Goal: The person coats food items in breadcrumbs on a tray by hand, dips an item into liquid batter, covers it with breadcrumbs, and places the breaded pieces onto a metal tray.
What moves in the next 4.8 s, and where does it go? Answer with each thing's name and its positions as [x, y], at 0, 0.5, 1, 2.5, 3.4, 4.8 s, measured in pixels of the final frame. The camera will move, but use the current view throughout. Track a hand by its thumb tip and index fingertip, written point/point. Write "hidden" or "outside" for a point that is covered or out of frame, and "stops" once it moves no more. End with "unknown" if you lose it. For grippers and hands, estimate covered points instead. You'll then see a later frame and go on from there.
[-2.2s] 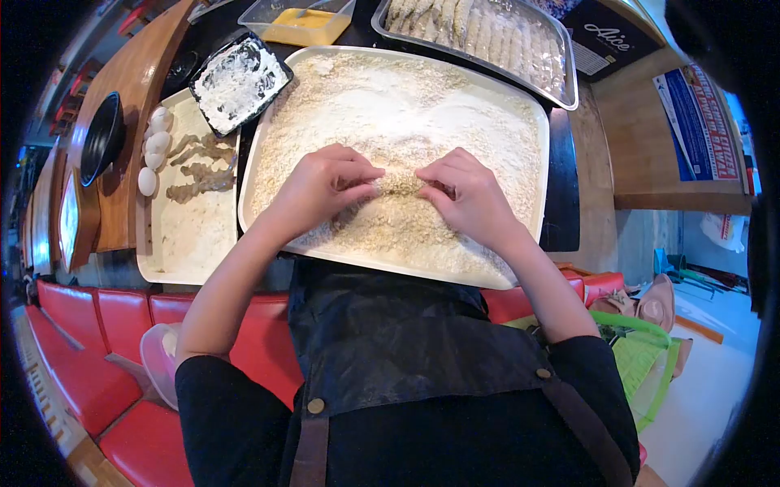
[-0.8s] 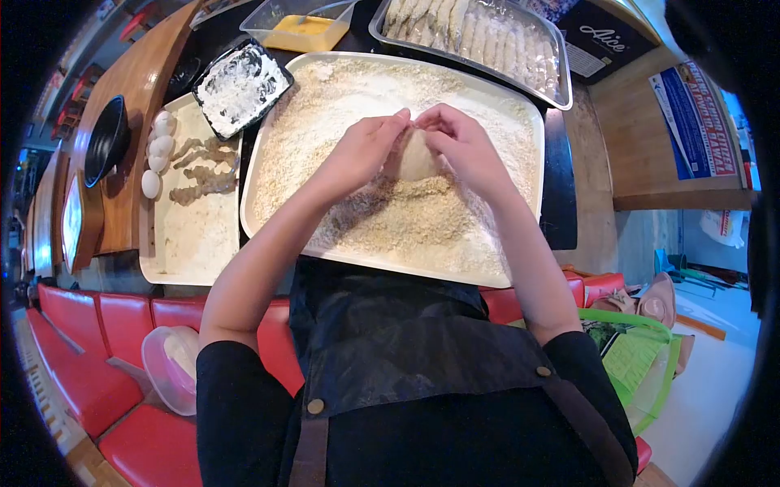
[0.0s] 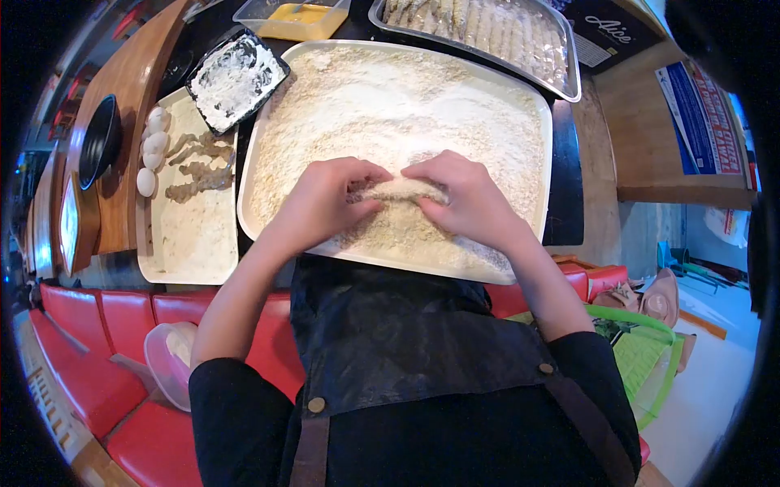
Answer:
long coated shrimp: [397, 190] [395, 183] [394, 179] [380, 179] [396, 184] [387, 179]
left hand: [377, 207]/[384, 178] [382, 194]/[388, 173] [380, 190]/[385, 166] [348, 190]/[357, 163] [415, 130]/[424, 133] [366, 198]/[371, 172]
right hand: [420, 205]/[411, 174] [404, 193]/[403, 174] [414, 194]/[407, 165] [404, 187]/[401, 168] [436, 154]/[422, 142] [415, 193]/[408, 168]

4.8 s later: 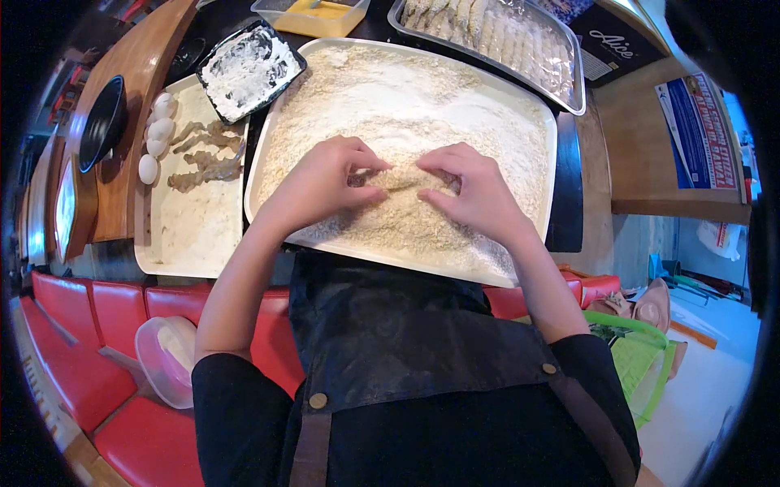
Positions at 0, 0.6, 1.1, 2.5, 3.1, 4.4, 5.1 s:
long coated shrimp: [400, 179] [408, 182] [413, 165] [426, 146] [421, 159] [422, 168] [422, 172]
left hand: [378, 197]/[385, 171] [394, 191]/[402, 175] [408, 193]/[431, 153] [410, 164]/[417, 116] [394, 180]/[407, 149] [380, 155]/[386, 136] [412, 163]/[430, 155]
right hand: [427, 194]/[422, 169] [418, 191]/[416, 171] [459, 139]/[452, 121] [474, 141]/[464, 117] [447, 169]/[439, 146] [461, 153]/[464, 128] [441, 175]/[431, 157]

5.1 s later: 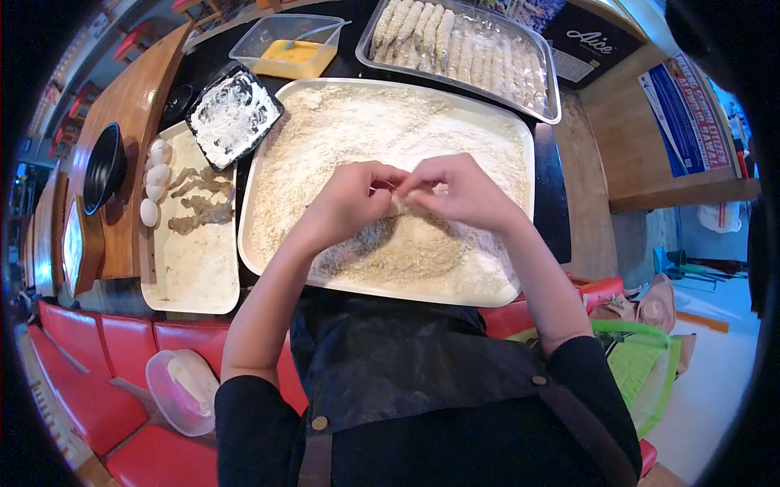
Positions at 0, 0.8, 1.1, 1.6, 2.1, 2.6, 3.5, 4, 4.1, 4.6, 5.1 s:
long coated shrimp: [396, 205] [384, 215] hidden hidden hidden hidden [405, 179] [395, 193] [389, 193] [372, 203] [368, 209]
left hand: [385, 197]/[403, 187] [363, 237]/[368, 211] [416, 245]/[433, 196] [427, 227]/[436, 179] [430, 216]/[437, 169] [421, 201]/[421, 151] [396, 188]/[398, 163] [382, 201]/[383, 181] [378, 201]/[378, 180] [356, 218]/[360, 192] [339, 219]/[343, 191]
right hand: [413, 206]/[403, 190] [406, 210]/[399, 190] [432, 146]/[424, 134] [449, 135]/[433, 133] [456, 133]/[437, 133] [445, 142]/[437, 133] [419, 183]/[405, 154] [405, 201]/[394, 182] [404, 201]/[393, 183] [385, 208]/[377, 190] [397, 214]/[387, 192]

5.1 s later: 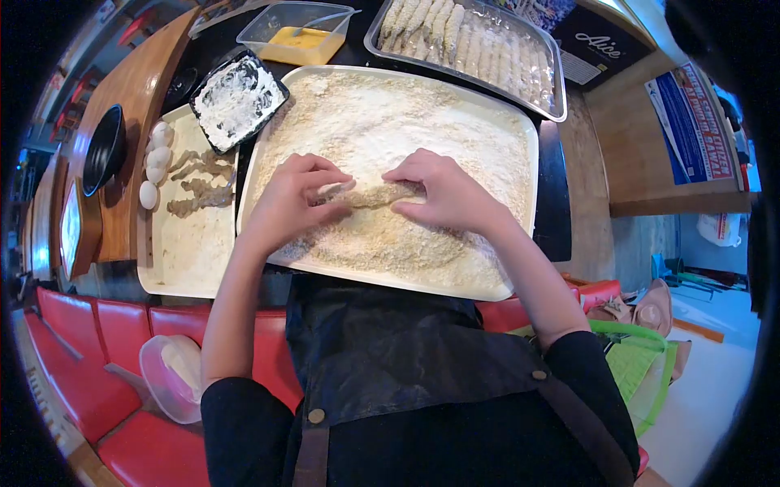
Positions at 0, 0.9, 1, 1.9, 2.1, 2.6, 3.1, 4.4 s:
long coated shrimp: [370, 196] [383, 189] [384, 188] [379, 157] [380, 157] [382, 155] [383, 154] [363, 160]
left hand: [341, 205]/[345, 177] [356, 203]/[360, 180] [355, 205]/[359, 183] [396, 175]/[410, 126] [425, 231]/[442, 176] [427, 209]/[441, 152] [395, 168]/[407, 122] [329, 201]/[322, 178]
right hand: [400, 203]/[390, 179] [415, 194]/[409, 173] [415, 193]/[407, 173] [468, 132]/[464, 116] [474, 127]/[470, 113] stops

